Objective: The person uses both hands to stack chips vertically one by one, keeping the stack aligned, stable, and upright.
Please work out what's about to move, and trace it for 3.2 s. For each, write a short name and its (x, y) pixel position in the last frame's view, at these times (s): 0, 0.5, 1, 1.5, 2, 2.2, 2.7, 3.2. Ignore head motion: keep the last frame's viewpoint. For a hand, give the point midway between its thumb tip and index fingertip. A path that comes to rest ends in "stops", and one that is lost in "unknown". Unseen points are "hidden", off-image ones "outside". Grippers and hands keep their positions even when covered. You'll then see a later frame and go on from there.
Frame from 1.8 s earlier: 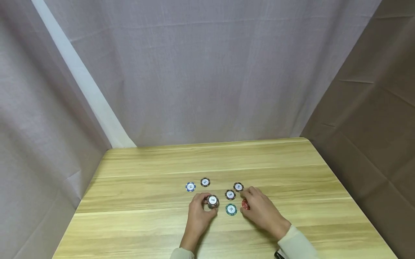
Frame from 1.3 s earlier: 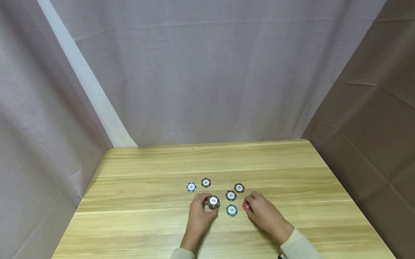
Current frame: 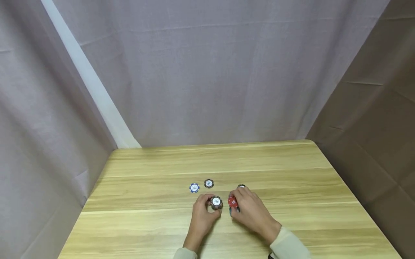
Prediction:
red poker chip: (233, 202) (221, 201) (216, 200) stops
right hand: (239, 201) (227, 199) (223, 198) (221, 199) (229, 201) (233, 204) (239, 209) (240, 209)

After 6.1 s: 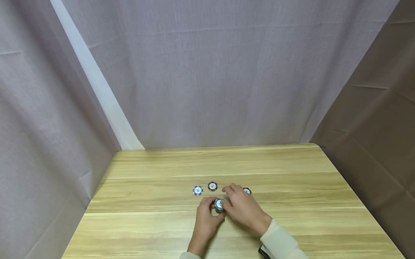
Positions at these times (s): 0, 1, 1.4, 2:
right hand: (229, 195) (242, 199) (243, 200) (237, 203)

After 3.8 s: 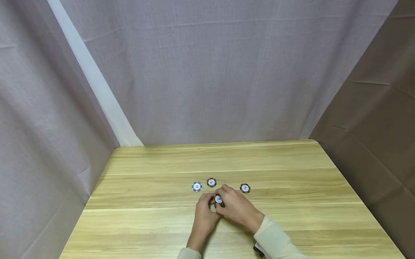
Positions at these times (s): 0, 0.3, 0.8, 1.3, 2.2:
right hand: (224, 199) (224, 199) (226, 195) (245, 186) (249, 188)

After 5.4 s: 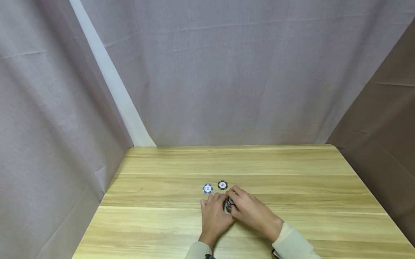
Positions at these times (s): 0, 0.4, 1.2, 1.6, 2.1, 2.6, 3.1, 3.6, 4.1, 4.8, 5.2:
black poker chip: (230, 202) (230, 204) (253, 224) (253, 224) (254, 225) (253, 226) (254, 219) (247, 208) (238, 202) (231, 203) (231, 204)
right hand: (237, 199) (237, 200) (246, 202) (254, 215) (260, 226) (261, 226) (262, 219) (254, 208) (243, 201) (237, 201) (236, 202)

